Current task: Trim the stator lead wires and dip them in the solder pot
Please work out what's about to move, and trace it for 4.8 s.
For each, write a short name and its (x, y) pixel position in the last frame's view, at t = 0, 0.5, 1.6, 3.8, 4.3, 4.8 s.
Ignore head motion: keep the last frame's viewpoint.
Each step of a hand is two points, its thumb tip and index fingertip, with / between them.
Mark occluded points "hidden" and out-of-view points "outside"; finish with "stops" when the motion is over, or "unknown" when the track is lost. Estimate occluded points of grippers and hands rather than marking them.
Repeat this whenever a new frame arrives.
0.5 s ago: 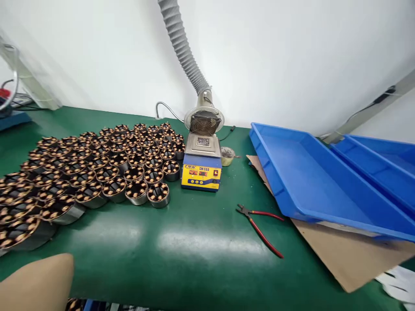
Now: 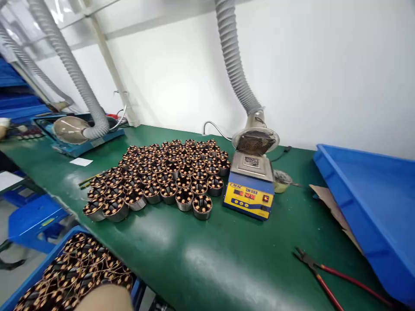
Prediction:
copper-wound steel stator: (202, 206) (202, 206) (202, 206) (202, 206) (202, 206) (199, 255)

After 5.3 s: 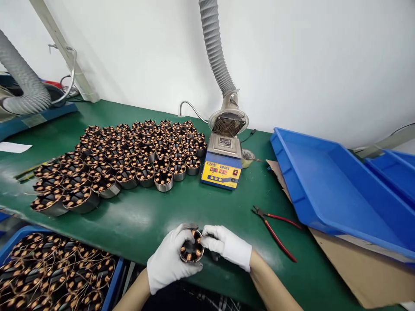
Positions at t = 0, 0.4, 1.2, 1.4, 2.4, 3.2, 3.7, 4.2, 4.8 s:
red-handled wire cutters: (271, 224) (272, 218) (249, 254) (244, 257) (246, 264) (249, 277) (245, 273) (242, 271) (269, 226)
copper-wound steel stator: (191, 247) (201, 245) (205, 264) (201, 270) (192, 275) (201, 280) (205, 275) (209, 266) (208, 248)
left hand: (192, 261)/(193, 246) (208, 260)/(201, 239) (209, 273)/(216, 244) (189, 252)/(209, 250) (182, 253)/(201, 253) (215, 305)/(219, 291) (203, 272)/(202, 266) (216, 268)/(217, 256) (222, 266)/(219, 256)
right hand: (200, 240)/(207, 246) (251, 204)/(256, 216) (249, 245)/(236, 236) (246, 247)/(230, 231) (247, 251)/(232, 244) (238, 273)/(227, 256) (238, 270)/(225, 258) (234, 263)/(229, 267) (256, 217)/(264, 218)

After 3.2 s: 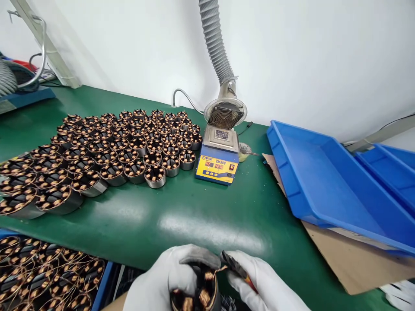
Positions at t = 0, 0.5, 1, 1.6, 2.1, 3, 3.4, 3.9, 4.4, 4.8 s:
red-handled wire cutters: (245, 276) (241, 273) (237, 270) (264, 221) (268, 220) stops
copper-wound steel stator: (195, 291) (199, 282) (204, 278) (203, 249) (217, 207) (218, 207) (218, 205) (216, 208) (210, 211) (207, 212)
left hand: outside/(215, 301) (197, 279)/(196, 271) (213, 280)/(213, 264) (218, 267)/(214, 256) (221, 207)/(222, 192) (215, 223)/(219, 192) (208, 228)/(218, 189) (209, 192)/(213, 191) (204, 181)/(202, 185) (216, 193)/(217, 195)
right hand: (234, 275)/(223, 257) (234, 271)/(221, 260) (229, 263)/(225, 267) (251, 212)/(258, 213) (222, 196)/(211, 195) (224, 194)/(211, 195) (225, 193)/(211, 193) (223, 194)/(205, 198) (215, 200)/(200, 202) (194, 220)/(213, 194)

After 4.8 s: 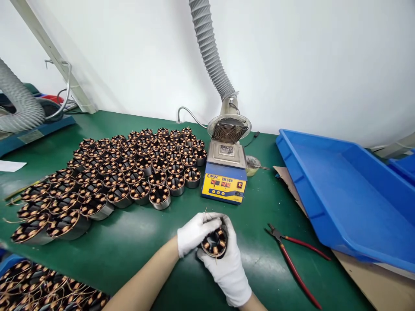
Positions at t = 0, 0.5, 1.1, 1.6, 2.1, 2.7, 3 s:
left hand: (223, 219)/(224, 219) (217, 219)/(215, 216) (215, 221)/(210, 218) (212, 213)/(210, 209) (209, 218)/(206, 217) (215, 212)/(209, 210) (204, 206)/(204, 202)
right hand: (201, 248)/(221, 216) (198, 245)/(221, 216) (204, 240)/(226, 216) (205, 240)/(225, 214) (203, 242)/(223, 214) (202, 249)/(215, 216) (201, 248)/(217, 217)

